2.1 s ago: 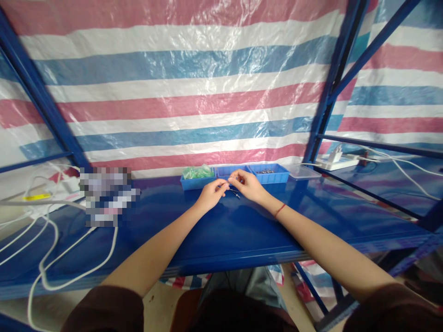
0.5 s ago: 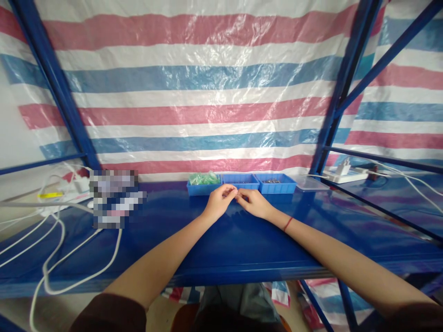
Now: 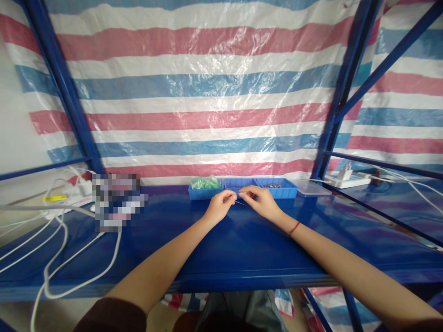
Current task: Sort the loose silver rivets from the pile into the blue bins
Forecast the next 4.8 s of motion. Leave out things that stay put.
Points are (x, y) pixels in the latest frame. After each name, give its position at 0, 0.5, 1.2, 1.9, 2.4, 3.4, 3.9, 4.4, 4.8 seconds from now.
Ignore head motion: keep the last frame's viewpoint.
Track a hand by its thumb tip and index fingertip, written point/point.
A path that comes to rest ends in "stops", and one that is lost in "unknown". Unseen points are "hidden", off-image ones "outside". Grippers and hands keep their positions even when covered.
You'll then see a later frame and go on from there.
left hand: (236, 197)/(237, 198) (239, 208)/(243, 202) (236, 199)/(237, 197) (241, 203)/(243, 204) (239, 201)/(238, 200) (246, 208)/(247, 193) (250, 213)/(253, 208) (247, 207)/(250, 202) (217, 196)/(215, 187)
right hand: (241, 195)/(239, 196) (271, 179)/(269, 175) (241, 200)/(239, 200) (240, 200)/(240, 200) (240, 204)/(239, 205) (243, 203)/(249, 213) (205, 201)/(209, 197) (230, 215)/(229, 215) (227, 218)/(237, 223)

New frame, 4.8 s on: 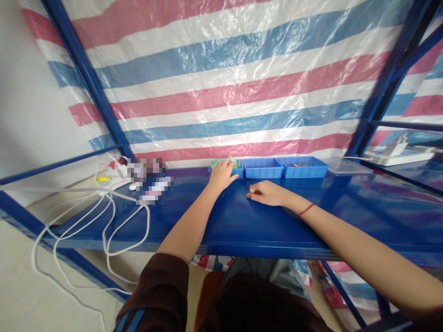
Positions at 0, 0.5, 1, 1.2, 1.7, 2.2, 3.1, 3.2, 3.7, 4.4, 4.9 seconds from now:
blue plastic bin: (227, 172) (228, 181) (228, 185) (231, 186) (256, 179) (264, 180) (283, 181) (285, 182) (310, 157) (209, 160) (225, 169)
bunch of green plastic packets: (227, 163) (232, 172) (233, 175) (236, 175) (254, 166) (250, 180) (261, 194) (263, 195) (271, 194) (259, 194) (257, 195)
left hand: (237, 176)/(235, 167) (235, 185)/(236, 180) (239, 184)/(231, 166) (240, 186)/(235, 163) (255, 168)/(253, 164) (256, 170)/(256, 162) (269, 198)/(268, 176) (270, 200)/(272, 184) (275, 204)/(274, 177) (204, 171)/(209, 161) (219, 174)/(225, 169)
right hand: (248, 196)/(258, 201) (248, 193)/(253, 194) (240, 194)/(243, 169) (241, 195)/(245, 168) (260, 170)/(268, 147) (261, 169)/(264, 153) (270, 175)/(269, 156) (271, 176)/(269, 156) (298, 153)/(308, 127) (281, 203)/(269, 179) (270, 211)/(258, 183)

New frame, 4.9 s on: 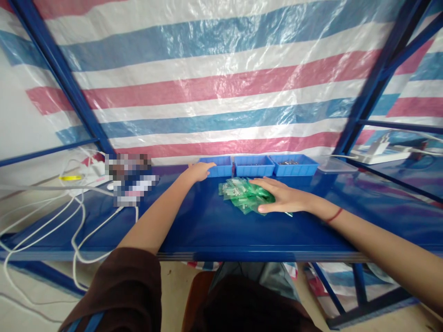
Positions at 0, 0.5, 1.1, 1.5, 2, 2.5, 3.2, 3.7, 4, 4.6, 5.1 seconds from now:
blue plastic bin: (253, 166) (253, 166) (253, 166) (253, 166) (253, 166) (254, 165) (277, 147) (298, 177) (292, 175) (264, 173) (255, 176)
bunch of green plastic packets: (248, 195) (247, 195) (246, 194) (251, 190) (259, 197) (268, 197) (269, 194) (263, 193) (260, 194) (260, 198) (260, 198)
left hand: (208, 172)/(215, 166) (210, 171)/(216, 167) (241, 207)/(242, 179) (235, 193)/(240, 181) (248, 206)/(250, 189) (258, 208)/(258, 195) (259, 206)/(255, 185) (243, 185)/(242, 173) (238, 173)/(235, 174) (248, 175)/(250, 166) (256, 186)/(260, 174)
right hand: (261, 212)/(249, 182) (259, 211)/(249, 182) (249, 208)/(242, 181) (263, 183)/(257, 173) (263, 196)/(256, 179) (273, 171)/(268, 163) (297, 146)/(295, 143) (318, 173)/(316, 165) (308, 167)/(306, 157) (259, 165)/(254, 147) (244, 170)/(239, 152)

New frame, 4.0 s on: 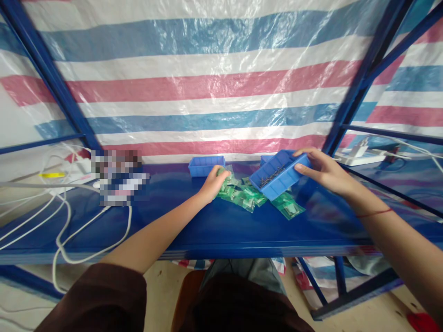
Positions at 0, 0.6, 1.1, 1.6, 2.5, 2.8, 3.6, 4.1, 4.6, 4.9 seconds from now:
blue plastic bin: (280, 175) (253, 173) (244, 175) (257, 171) (247, 154) (240, 160) (245, 164) stops
small bunch of silver rivets: (271, 178) hidden hidden (250, 189) stops
left hand: (229, 172)/(227, 173) (239, 175)/(241, 166) (246, 186)/(251, 174) (247, 185)/(250, 172) (213, 169)/(213, 168) (211, 168)/(214, 164) (224, 171)/(227, 162) (234, 166)/(231, 167) (227, 169)/(222, 167) (222, 170)/(218, 169)
right hand: (294, 167)/(293, 158) (249, 165)/(244, 147) (235, 170)/(230, 152) (246, 165)/(242, 149) (250, 153)/(252, 139) (254, 160)/(254, 158) (266, 172)/(265, 159) (268, 170)/(266, 161) (262, 168)/(259, 166) (261, 168)/(259, 166)

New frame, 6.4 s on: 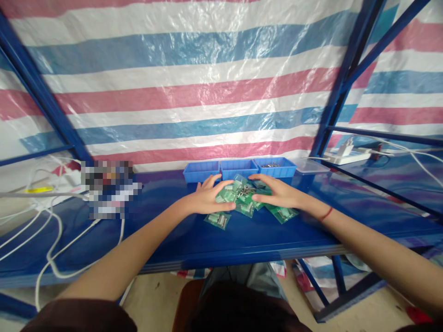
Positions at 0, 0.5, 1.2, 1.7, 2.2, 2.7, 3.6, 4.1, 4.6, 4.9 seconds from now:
blue plastic bin: (276, 168) (276, 168) (276, 168) (282, 168) (285, 168) (269, 170) (242, 161) (230, 158) (230, 160) (242, 154)
large bunch of silver rivets: (271, 165) (271, 165) (271, 165) (280, 166) (287, 168) (264, 183) hidden hidden (251, 188) (251, 188)
left hand: (231, 208)/(231, 184) (233, 213)/(233, 196) (251, 207)/(244, 175) (252, 207)/(250, 193) (251, 206)/(249, 189) (251, 206)/(249, 183) (262, 200)/(259, 180) (261, 196)/(257, 176) (258, 192)/(255, 183) (257, 191)/(256, 184)
right hand: (255, 199)/(248, 181) (264, 201)/(261, 195) (251, 173)/(245, 168) unknown

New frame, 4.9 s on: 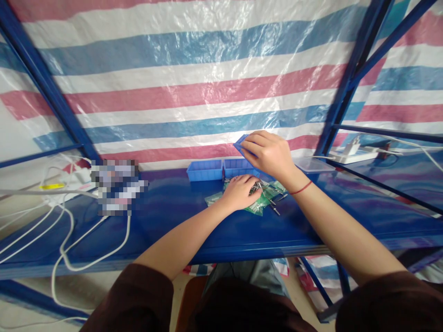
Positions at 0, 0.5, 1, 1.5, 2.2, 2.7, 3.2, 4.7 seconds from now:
blue plastic bin: (248, 152) (288, 155) (277, 166) stops
large bunch of silver rivets: (257, 187) (257, 187) (257, 187) (257, 187) (257, 187) (246, 182) (248, 184) (243, 183)
left hand: (261, 190)/(260, 183) (262, 190)/(262, 179) (234, 167)/(234, 158) (284, 230)/(291, 201) (259, 242)/(292, 235) (240, 182)/(242, 175) (236, 182)/(237, 177) (246, 197)/(243, 185)
right hand: (245, 150)/(239, 151) (311, 146)/(316, 144) (295, 164)/(297, 163) (302, 150)/(310, 150) (288, 149)/(291, 148) (242, 181)/(240, 180) (262, 170)/(255, 168) (247, 185)/(246, 185)

